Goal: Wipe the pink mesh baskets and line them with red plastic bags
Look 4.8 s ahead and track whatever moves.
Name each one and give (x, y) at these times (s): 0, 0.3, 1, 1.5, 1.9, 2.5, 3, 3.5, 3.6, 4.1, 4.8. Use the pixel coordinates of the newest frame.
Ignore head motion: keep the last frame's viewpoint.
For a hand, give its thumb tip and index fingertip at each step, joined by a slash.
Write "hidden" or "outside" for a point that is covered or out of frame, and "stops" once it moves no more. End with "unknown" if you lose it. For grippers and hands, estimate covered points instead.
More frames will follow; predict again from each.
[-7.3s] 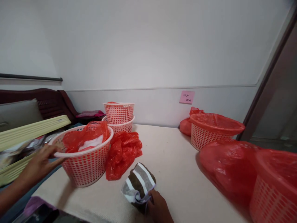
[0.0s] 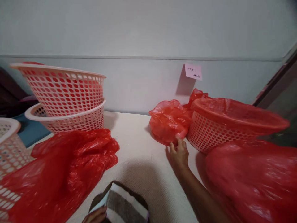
striped cloth: hidden hidden (121, 215) outside outside outside hidden hidden hidden hidden hidden
filled red plastic bag: (169, 122) (169, 117) (161, 113) stops
right hand: (171, 142)/(174, 136) (162, 139)/(164, 131) (157, 150)/(156, 145) outside outside outside outside outside outside outside unknown

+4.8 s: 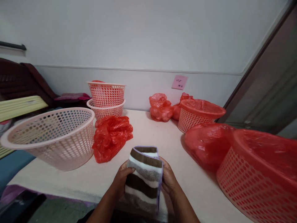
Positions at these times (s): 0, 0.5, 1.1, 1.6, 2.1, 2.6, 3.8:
striped cloth: (144, 178) (141, 174) (144, 173) (142, 177) (141, 179) (138, 180) (148, 165)
left hand: (136, 170)/(139, 162) (135, 168)/(136, 155) (132, 161)/(136, 155) (137, 167)/(142, 162) (135, 164)/(139, 162) (128, 156)/(138, 160) (127, 159)/(133, 163)
right hand: (154, 162)/(152, 159) (152, 168)/(148, 159) (152, 166)/(149, 160) (150, 163)/(147, 159) (150, 162)/(149, 160) (146, 175)/(140, 169) (153, 167)/(150, 157)

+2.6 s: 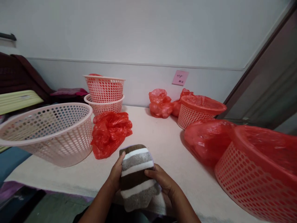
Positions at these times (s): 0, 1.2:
striped cloth: (138, 176) (148, 161)
left hand: (128, 153)/(138, 157) (127, 156)/(132, 160)
right hand: (146, 171)/(140, 166) (153, 163)/(150, 154)

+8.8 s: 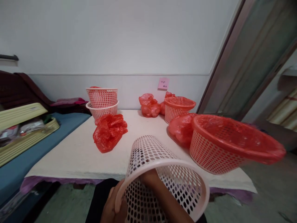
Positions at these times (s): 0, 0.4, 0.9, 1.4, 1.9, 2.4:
pink mesh basket: (159, 181) (151, 172) (152, 173) (157, 170) (162, 168) (152, 169)
striped cloth: hidden (130, 180) (137, 190) (136, 189) (146, 175) (129, 181)
left hand: (124, 193)/(125, 180) (120, 173)/(121, 164) (120, 169)/(121, 161) (130, 154)/(130, 151) (129, 197)/(129, 178) (129, 203)/(130, 195)

